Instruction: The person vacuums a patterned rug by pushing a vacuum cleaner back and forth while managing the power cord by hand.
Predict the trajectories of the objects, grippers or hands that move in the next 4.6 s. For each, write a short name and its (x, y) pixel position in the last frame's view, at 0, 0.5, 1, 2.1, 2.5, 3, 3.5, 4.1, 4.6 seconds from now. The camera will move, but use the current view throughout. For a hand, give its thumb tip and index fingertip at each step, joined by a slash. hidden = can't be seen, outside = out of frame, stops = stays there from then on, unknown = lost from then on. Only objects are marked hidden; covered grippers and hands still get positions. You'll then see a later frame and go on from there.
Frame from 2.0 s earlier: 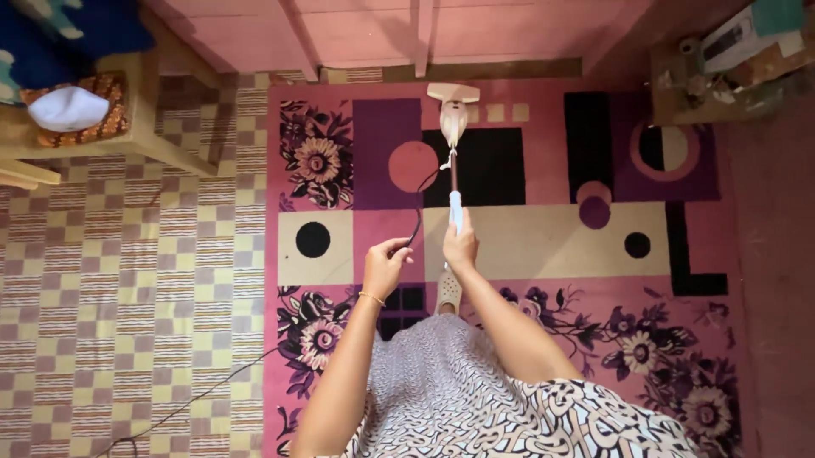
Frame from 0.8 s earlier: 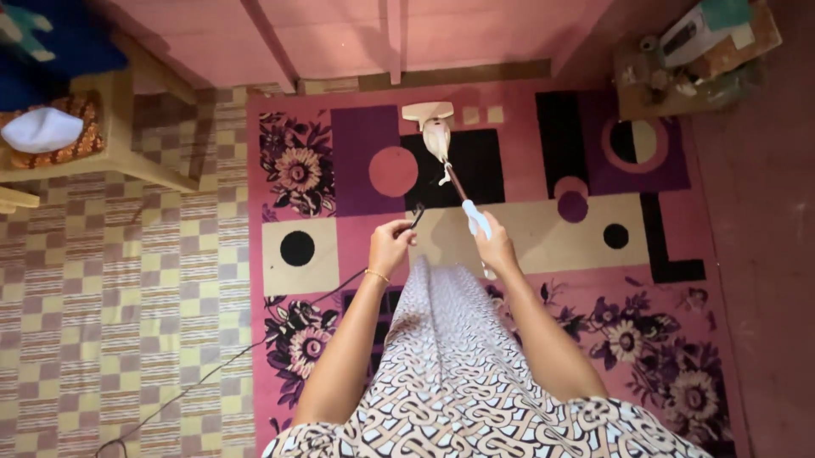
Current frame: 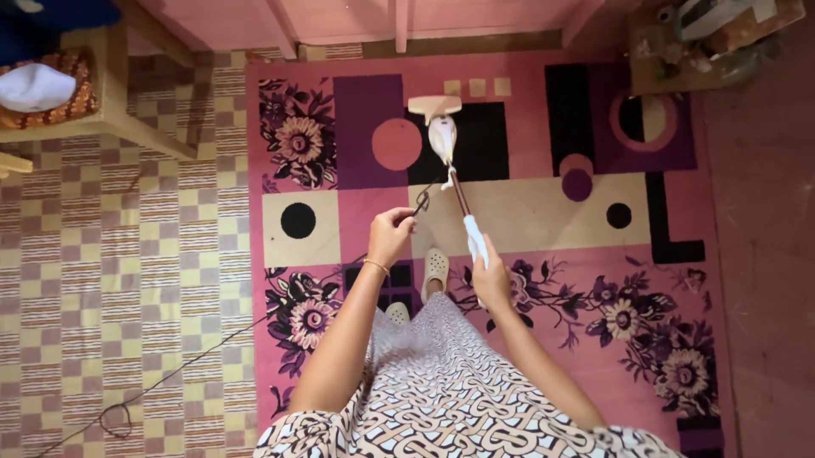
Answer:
white stick vacuum cleaner: (443, 140) (442, 67) (461, 122) (478, 135) (510, 73) (521, 92) (528, 202) (526, 172) (527, 91)
black power cord: (416, 211) (414, 180) (439, 206) (444, 215) (490, 180) (536, 189) (510, 251) (509, 252) (509, 190)
left hand: (412, 220)/(414, 212) (409, 190)/(410, 184) (441, 216)/(437, 212) (441, 221)/(446, 217) (486, 183)/(488, 180) (534, 196)/(535, 192) (513, 257)/(518, 252) (510, 260)/(514, 264) (510, 196)/(513, 198)
right hand: (480, 257)/(487, 238) (479, 157)/(485, 142) (542, 210)/(548, 194) (479, 228)/(478, 233) (553, 149)/(550, 144) (582, 171)/(578, 161) (587, 316)/(583, 295) (578, 279)/(583, 258) (562, 175)/(564, 155)

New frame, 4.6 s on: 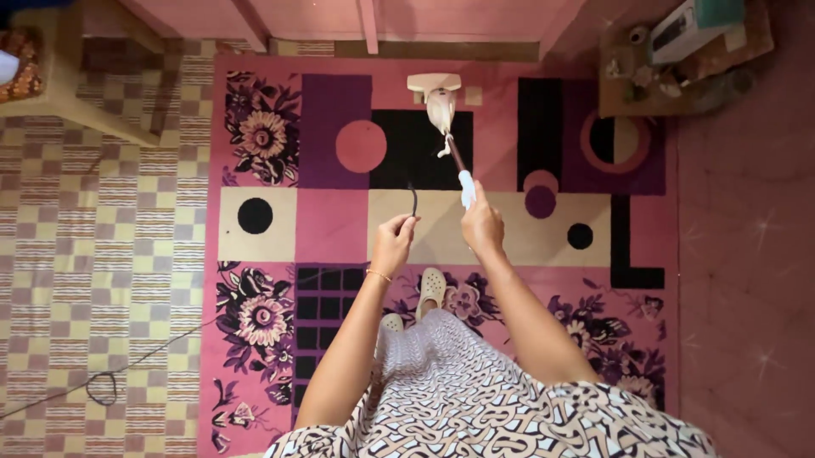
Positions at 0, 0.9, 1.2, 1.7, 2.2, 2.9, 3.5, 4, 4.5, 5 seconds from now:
white stick vacuum cleaner: (441, 113) (437, 188) (432, 205) (432, 106) (436, 76) (433, 192) (422, 298) (434, 235) (447, 332) (444, 415)
black power cord: (414, 212) (412, 281) (404, 308) (409, 256) (412, 241) (396, 298) (392, 360) (399, 377) (420, 435) outside
left hand: (412, 219)/(419, 220) (408, 293)/(416, 285) (401, 320)/(406, 311) (405, 269)/(412, 262) (408, 251)/(415, 243) (395, 311)/(398, 308) (388, 374)/(393, 364) (396, 387)/(397, 378) (418, 446)/(421, 441) outside
right hand: (472, 202)/(477, 181) (478, 290)/(483, 270) (466, 327)/(477, 304) (453, 212)/(462, 192) (447, 175)/(457, 155) (476, 287)/(486, 265) (462, 431)/(472, 403) (468, 318)/(475, 295) (490, 438)/(494, 410) outside

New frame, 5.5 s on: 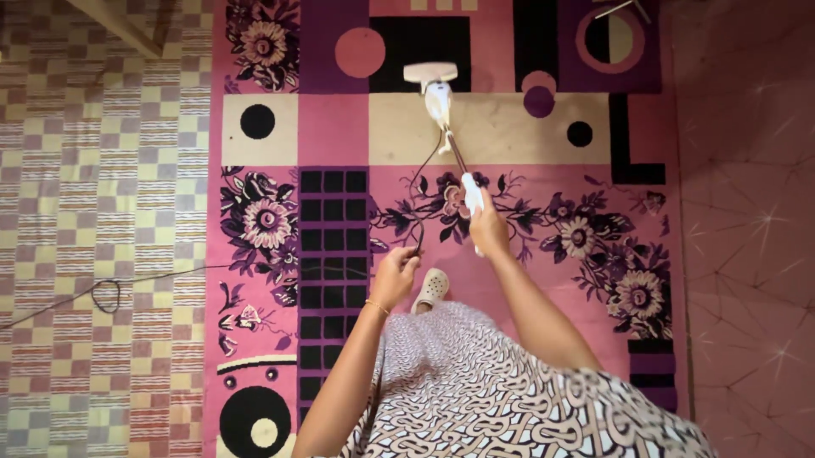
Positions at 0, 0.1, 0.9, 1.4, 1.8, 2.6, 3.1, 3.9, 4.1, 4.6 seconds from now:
white stick vacuum cleaner: (438, 106) (438, 102) (435, 273) (430, 276) (429, 235) (441, 408) (440, 415) (432, 441) outside outside
black power cord: (419, 248) (416, 253) (409, 340) (400, 363) (400, 383) outside outside outside outside outside
left hand: (417, 257)/(419, 249) (414, 262)/(414, 258) (407, 350)/(409, 347) (397, 376)/(406, 367) (399, 392)/(402, 382) outside outside outside outside outside
right hand: (477, 208)/(484, 188) (478, 203)/(484, 183) (483, 388)/(491, 363) (473, 409)/(481, 383) (467, 329)/(473, 305) outside outside outside outside outside

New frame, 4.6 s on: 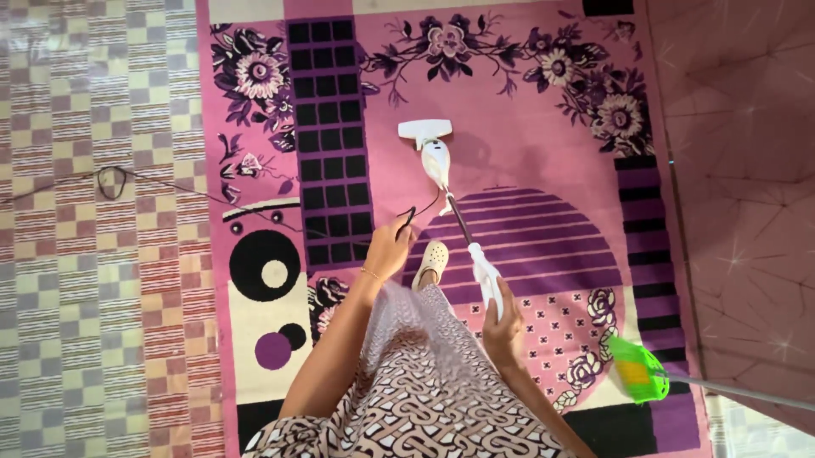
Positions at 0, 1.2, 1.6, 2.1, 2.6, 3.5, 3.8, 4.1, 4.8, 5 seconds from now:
white stick vacuum cleaner: (437, 165) (430, 89) (437, 190) (432, 194) (434, 132) (457, 260) (458, 312) (450, 271) (448, 182) (453, 219)
black power cord: (409, 220) (409, 191) (407, 245) (412, 263) (414, 267) (426, 330) (429, 358) (435, 360) (428, 332) (431, 356)
left hand: (407, 226)/(414, 214) (408, 197)/(408, 201) (409, 250)/(408, 254) (413, 270)/(416, 269) (415, 275)/(420, 267) (428, 341)/(427, 330) (431, 367)/(428, 356) (438, 368)/(431, 362) (430, 343)/(429, 335) (432, 368)/(434, 359)
right hand: (491, 299)/(498, 278) (489, 183)/(493, 160) (499, 314)/(504, 289) (489, 323)/(496, 304) (486, 225)/(490, 202) (513, 374)/(518, 349) (521, 443)/(527, 413) (508, 393)/(514, 367) (501, 260)/(505, 238) (503, 304)/(507, 280)

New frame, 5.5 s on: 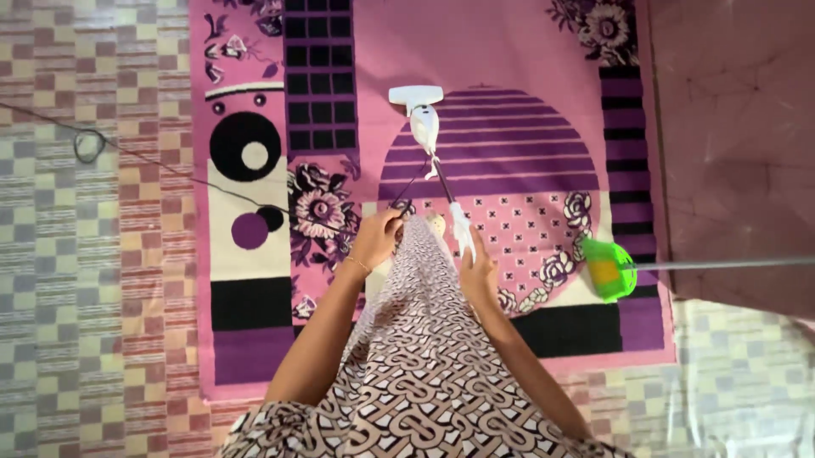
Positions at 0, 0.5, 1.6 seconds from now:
white stick vacuum cleaner: (425, 130) (436, 189) (429, 167)
black power cord: (402, 211) (421, 250) (395, 338)
left hand: (401, 221)/(404, 220) (417, 264)/(417, 256) (396, 349)/(397, 349)
right hand: (468, 248)/(474, 225) (482, 323)/(489, 297) (462, 260)/(466, 236)

